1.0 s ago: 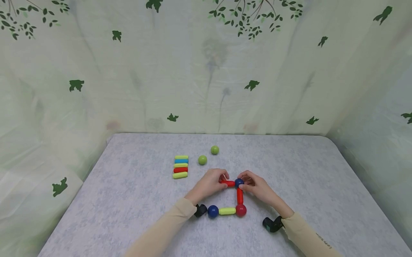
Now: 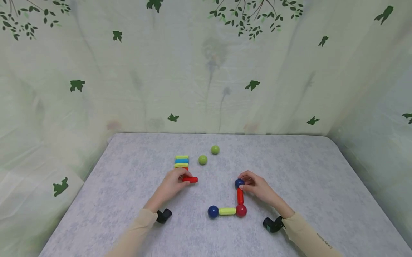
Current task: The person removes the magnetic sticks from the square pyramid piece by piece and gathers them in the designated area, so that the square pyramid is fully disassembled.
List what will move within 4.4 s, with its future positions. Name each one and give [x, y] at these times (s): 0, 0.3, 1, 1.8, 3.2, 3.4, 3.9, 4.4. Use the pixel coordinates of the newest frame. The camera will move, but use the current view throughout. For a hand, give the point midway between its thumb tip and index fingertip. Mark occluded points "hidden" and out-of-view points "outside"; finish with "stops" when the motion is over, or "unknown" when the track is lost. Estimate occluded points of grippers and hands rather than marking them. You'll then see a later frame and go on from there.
red magnetic stick: [190, 180] [180, 179] stops
blue magnetic ball: [213, 211] [213, 211] [213, 211] [213, 210] [218, 162] stops
left hand: [186, 180] [175, 179] [188, 186] [212, 214] [216, 163] [216, 161] [215, 160] [220, 195]

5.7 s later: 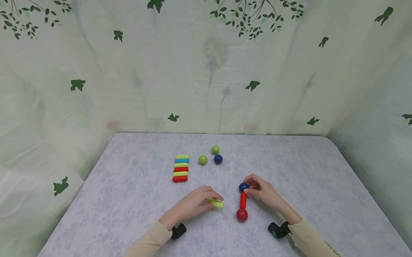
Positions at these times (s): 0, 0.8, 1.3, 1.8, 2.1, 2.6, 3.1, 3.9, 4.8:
lime green magnetic stick: [215, 203] [180, 183] stops
red magnetic ball: [242, 215] [242, 215] [242, 215] [236, 214] [224, 204] [220, 198] [216, 185] [215, 168] [216, 168]
red magnetic stick: [243, 201] [243, 201] [243, 201] [242, 201] [235, 197] [232, 197] stops
left hand: [212, 203] [175, 184] [174, 184] [192, 190] [211, 201] [219, 199] [215, 187] [213, 168] [226, 195]

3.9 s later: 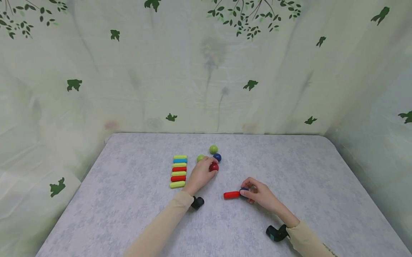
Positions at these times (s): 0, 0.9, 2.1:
red magnetic stick: [232, 195] [229, 194] [178, 190]
blue magnetic ball: [244, 193] [242, 193] [230, 171]
left hand: [211, 167] [225, 195] [174, 191]
right hand: [234, 190] [233, 191] [223, 170]

